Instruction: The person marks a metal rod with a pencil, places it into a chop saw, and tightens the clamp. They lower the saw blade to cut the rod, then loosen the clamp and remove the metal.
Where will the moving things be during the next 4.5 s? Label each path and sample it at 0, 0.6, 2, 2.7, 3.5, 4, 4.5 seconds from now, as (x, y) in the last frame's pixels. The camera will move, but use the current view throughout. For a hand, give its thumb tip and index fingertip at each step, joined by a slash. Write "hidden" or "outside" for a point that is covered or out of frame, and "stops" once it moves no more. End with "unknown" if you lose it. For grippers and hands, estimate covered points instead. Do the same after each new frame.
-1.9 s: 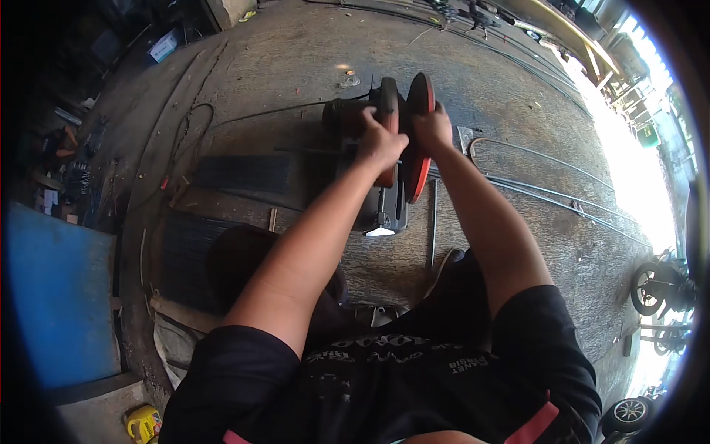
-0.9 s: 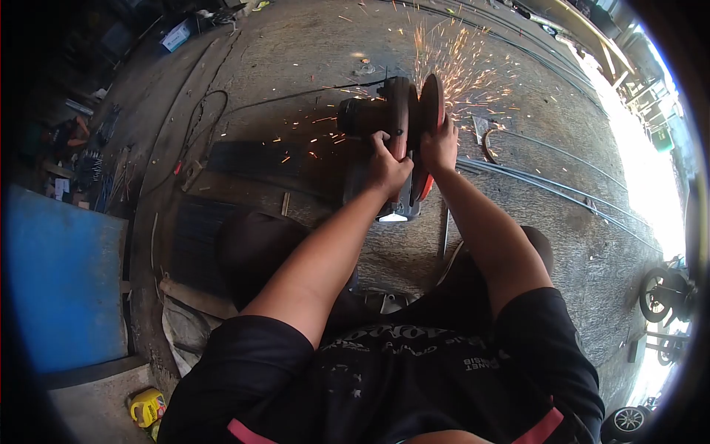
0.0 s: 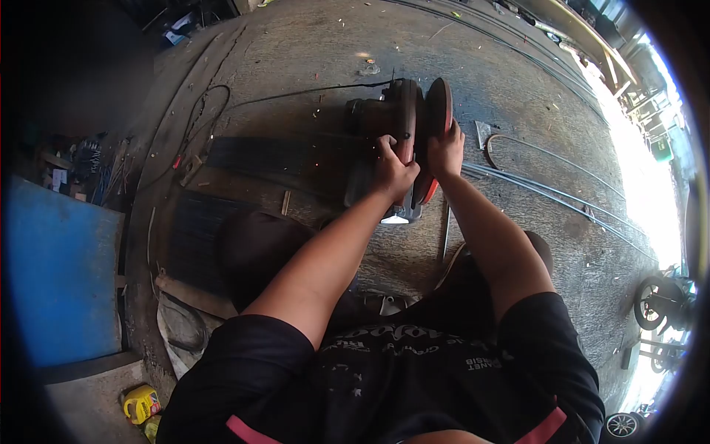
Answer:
left hand: (415, 162)/(393, 139) (413, 162)/(392, 141) (412, 165)/(392, 146) (411, 166)/(391, 148) (411, 171)/(391, 154) (407, 182)/(387, 163) (410, 174)/(391, 155)
right hand: (435, 137)/(456, 118) (434, 140)/(455, 121) (436, 142)/(453, 121) (435, 144)/(447, 127) (435, 147)/(449, 127) (430, 159)/(441, 138) (512, 156)/(517, 163)

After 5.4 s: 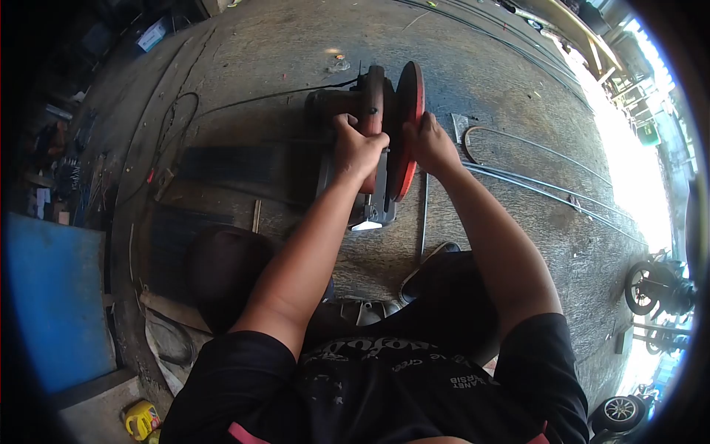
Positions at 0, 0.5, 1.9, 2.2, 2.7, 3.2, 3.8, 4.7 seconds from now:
red chop saw: (384, 117) (392, 81) (388, 66) stops
left hand: (383, 136)/(351, 118) (402, 37)/(377, 38) (348, 200)/(338, 201) (365, 227)/(354, 227) (361, 230)/(355, 228) (359, 228)/(356, 227) (357, 225)/(343, 225) (342, 204)/(320, 200)
right hand: (406, 127)/(423, 124) (418, 48)/(424, 54) (364, 241)/(372, 240) (376, 225)/(369, 220) (370, 225)/(375, 222) (368, 222)/(367, 229) (372, 231)/(374, 235) (391, 245)/(384, 241)

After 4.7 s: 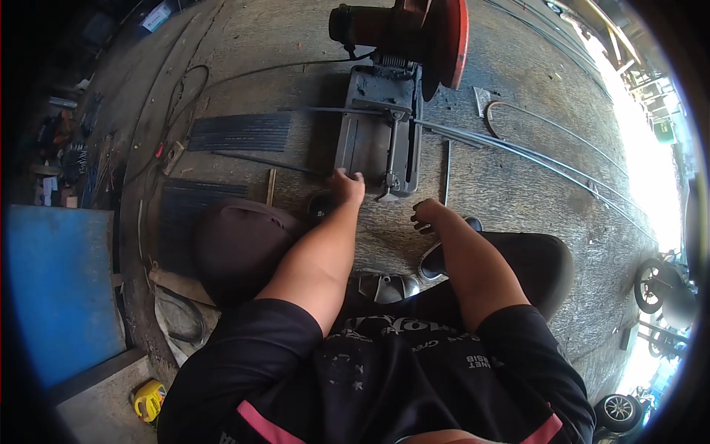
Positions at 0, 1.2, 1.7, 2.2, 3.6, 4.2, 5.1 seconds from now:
left hand: (363, 172)/(339, 167) (374, 178)/(354, 160) (402, 210)/(387, 172) (397, 181)/(375, 156) (351, 189)/(333, 175) (390, 190)/(367, 167) (354, 190)/(340, 172)
right hand: (413, 217)/(405, 213) (401, 208)/(396, 207) (419, 220)/(412, 220) (418, 226)/(412, 222) (413, 216)/(405, 214) (413, 209)/(409, 210) (418, 221)/(412, 215)

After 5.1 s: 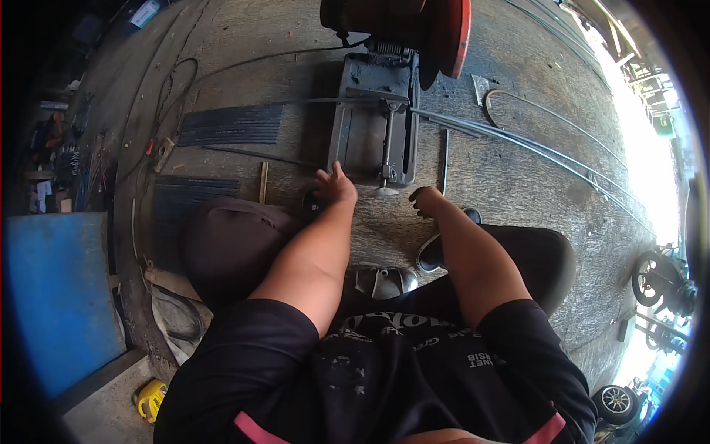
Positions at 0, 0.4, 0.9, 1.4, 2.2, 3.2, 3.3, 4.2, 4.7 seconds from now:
short metal rod: (344, 100) (344, 100) (344, 100) (344, 100) (338, 101) (320, 39) (331, 34) (445, 77) (518, 103)
left hand: (348, 183)/(334, 164) (366, 172)/(340, 159) (371, 172)/(348, 149) (348, 176)/(330, 159) (308, 105)/(314, 108) (314, 3)/(322, 6) (332, 4)/(346, 6) (452, 49)/(465, 40) (536, 42)/(548, 48)
right hand: (415, 212)/(409, 206) (408, 207)/(402, 206) (409, 212)/(400, 210) (405, 207)/(400, 206) (329, 97)/(330, 106) (331, 59)/(334, 65) (345, 77)/(346, 73) (435, 96)/(383, 107) (545, 86)/(508, 86)

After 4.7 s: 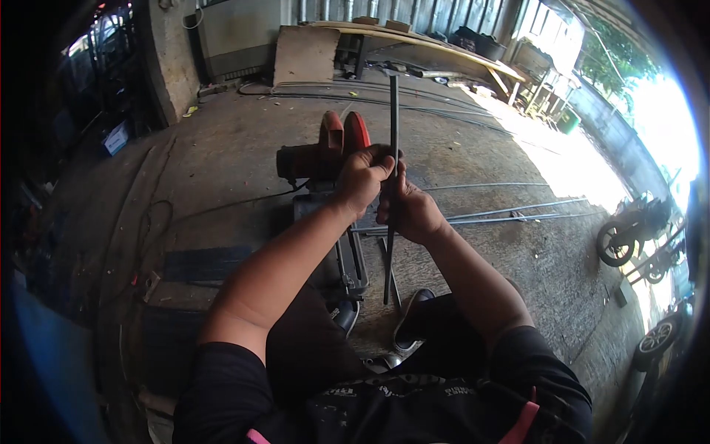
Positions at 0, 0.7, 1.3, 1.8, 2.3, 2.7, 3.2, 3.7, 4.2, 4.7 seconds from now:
red chop saw: (332, 152) (343, 150) (356, 176) stops
short metal rod: (393, 191) (393, 250) (390, 267) (391, 265) (387, 264) (387, 262) (386, 261) (386, 261) stops
left hand: (392, 158)/(399, 157) (344, 111)/(338, 119) (348, 162)/(335, 151) stops
right hand: (404, 176)/(388, 185) (392, 234)/(388, 238) (381, 252)/(378, 261) (379, 255)/(377, 265) (374, 255)/(370, 266) (373, 255)/(372, 264) (372, 256)/(373, 264) (371, 258)/(374, 264) (382, 249)/(381, 261) (379, 253)/(377, 260)

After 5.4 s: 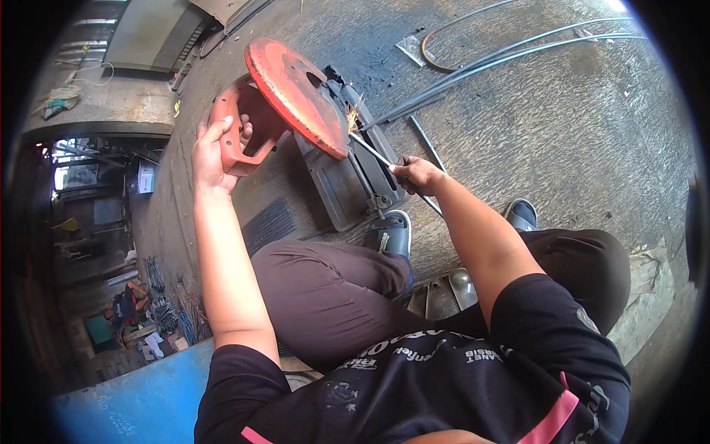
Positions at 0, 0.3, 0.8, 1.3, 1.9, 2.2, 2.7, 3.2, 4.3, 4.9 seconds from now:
short metal rod: (402, 175) (401, 173) (404, 170) (400, 173) (401, 172) (401, 174) (402, 171) (405, 159) (408, 97) (409, 99)
right hand: (388, 169)/(399, 173) (389, 169)/(397, 172) (393, 160)/(394, 171) (388, 164)/(391, 174) (387, 166)/(391, 173) (388, 166)/(388, 175) (386, 171)/(394, 174) (389, 162)/(398, 155) (388, 102)/(387, 101) (387, 104)/(386, 102)

